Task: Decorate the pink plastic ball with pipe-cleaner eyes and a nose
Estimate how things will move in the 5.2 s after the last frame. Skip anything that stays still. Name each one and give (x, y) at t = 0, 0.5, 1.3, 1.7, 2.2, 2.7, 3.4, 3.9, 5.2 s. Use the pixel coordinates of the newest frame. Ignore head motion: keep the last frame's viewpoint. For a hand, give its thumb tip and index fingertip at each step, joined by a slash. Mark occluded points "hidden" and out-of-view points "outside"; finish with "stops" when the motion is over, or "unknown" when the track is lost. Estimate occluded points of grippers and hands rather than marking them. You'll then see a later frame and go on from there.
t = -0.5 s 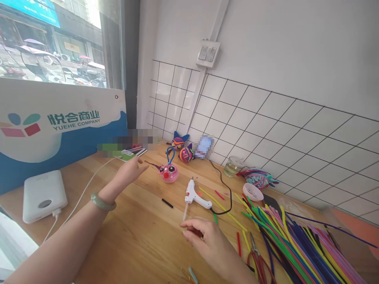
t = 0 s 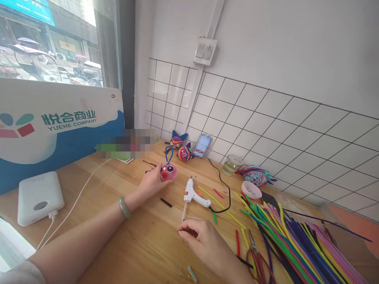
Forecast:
pink plastic ball with blue loop: (168, 172) (187, 189) (238, 189) (224, 189) (223, 188) (226, 187) (221, 191) (223, 193) (217, 194)
small silver eye bead: (170, 169) (195, 191) (260, 196) (240, 197) (239, 195) (239, 195) (230, 200) (231, 204) (226, 203)
left hand: (173, 181)/(166, 167) (187, 202)/(187, 177) (230, 216)/(218, 161) (215, 186)/(217, 169) (219, 200)/(222, 174) (219, 199)/(223, 174) (215, 191)/(222, 178) (217, 195)/(223, 179) (220, 199)/(219, 181)
right hand: (182, 232)/(177, 238) (196, 202)/(200, 185) (242, 197)/(237, 178) (227, 199)/(229, 179) (226, 198)/(228, 179) (225, 197)/(227, 179) (216, 204)/(222, 181) (230, 197)/(224, 182) (226, 197)/(219, 182)

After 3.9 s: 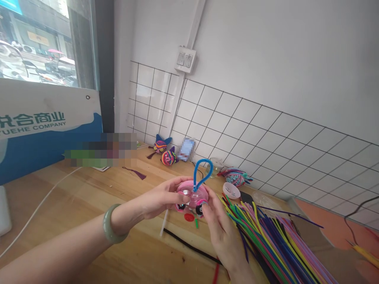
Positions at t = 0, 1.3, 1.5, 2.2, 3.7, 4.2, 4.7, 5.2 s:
pink plastic ball with blue loop: (192, 199) (189, 201) (189, 199) (188, 199) (186, 198) (186, 202) stops
small silver eye bead: (200, 210) (198, 209) (197, 209) (196, 208) (192, 202) (192, 209) stops
left hand: (192, 200)/(200, 183) (196, 205)/(197, 185) (195, 204)/(198, 188) (193, 203)/(195, 190) (189, 197)/(194, 188) (190, 204)/(196, 195) (188, 205)/(194, 195) (191, 205)/(198, 198)
right hand: (205, 201)/(202, 186) (202, 202)/(198, 186) (199, 204)/(198, 186) (201, 202)/(197, 186) (196, 210)/(202, 186) (194, 216)/(189, 202) stops

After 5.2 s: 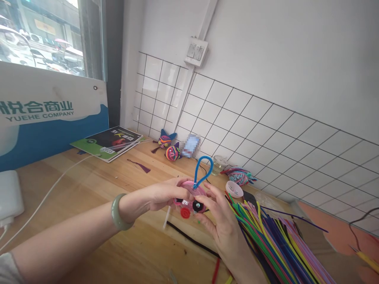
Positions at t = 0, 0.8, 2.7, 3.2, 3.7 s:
pink plastic ball with blue loop: (191, 198) (196, 198) (187, 171) stops
red pipe cleaner: (216, 271) (216, 271) (216, 271) (216, 271) (227, 228)
small silver eye bead: (198, 206) (207, 204) (197, 170) stops
left hand: (197, 200)/(204, 194) (194, 189)/(204, 181) (184, 158)/(193, 162) (183, 156)/(193, 162) (190, 167)/(195, 165)
right hand: (198, 212)/(194, 198) (205, 212)/(203, 197) (215, 223)/(216, 219) (219, 232)/(222, 233) (223, 212)/(223, 218)

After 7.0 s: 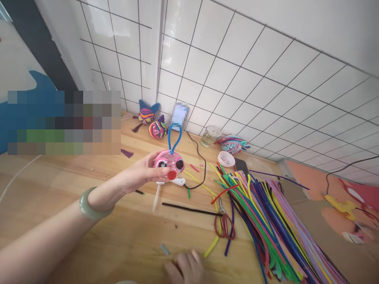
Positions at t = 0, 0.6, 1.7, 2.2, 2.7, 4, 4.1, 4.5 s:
pink plastic ball with blue loop: (169, 165) (171, 168) (169, 168) (176, 187) (175, 196) (140, 149) (140, 148) (138, 146)
white hot glue gun: (176, 181) (176, 181) (176, 181) (176, 181) (176, 181) (176, 181) (176, 181) (157, 180)
left hand: (171, 169)/(175, 155) (173, 174)/(178, 159) (169, 173)/(176, 159) (175, 203)/(184, 172) (175, 220)/(186, 175) (140, 158)/(149, 131) (140, 157)/(149, 131) (137, 153)/(144, 123)

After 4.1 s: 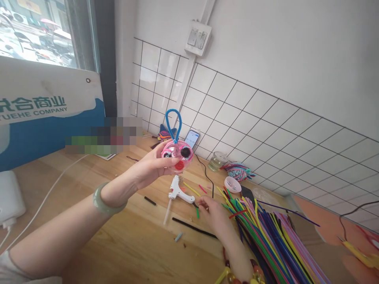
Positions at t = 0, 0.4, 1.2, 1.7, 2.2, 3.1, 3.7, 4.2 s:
white hot glue gun: (178, 191) (173, 190) (228, 187) (222, 185) (220, 185) (217, 187) (217, 188) (220, 188)
left hand: (181, 160)/(183, 146) (179, 157)/(178, 140) (181, 165)/(176, 140) (182, 169)/(179, 142) stops
right hand: (202, 207)/(195, 206) (188, 200)/(178, 189) (214, 200)/(215, 196) (212, 200)/(209, 195) (212, 200)/(209, 197) (211, 200)/(209, 198) (210, 202)/(211, 193) (213, 200)/(211, 199)

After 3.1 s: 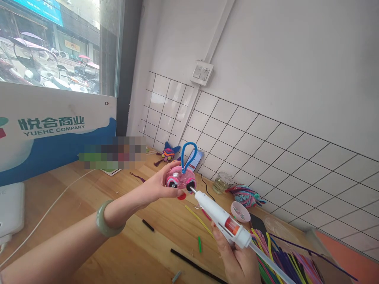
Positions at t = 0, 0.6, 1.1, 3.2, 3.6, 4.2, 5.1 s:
pink plastic ball with blue loop: (181, 181) (181, 181) (180, 181) (181, 183) (185, 190) (195, 213) (196, 214)
white hot glue gun: (220, 217) (220, 217) (224, 217) (181, 233) stops
left hand: (184, 192)/(184, 163) (184, 192)/(185, 164) (184, 192)/(185, 164) (184, 191)/(185, 168) (187, 198)/(189, 174) (198, 226)/(199, 193) (200, 231)/(200, 193)
right hand: (214, 230)/(212, 227) (214, 233)/(216, 222) (217, 231)/(216, 229) (194, 252)/(192, 256) (195, 251)/(187, 254) (215, 227)/(211, 226) (209, 228)/(208, 226)

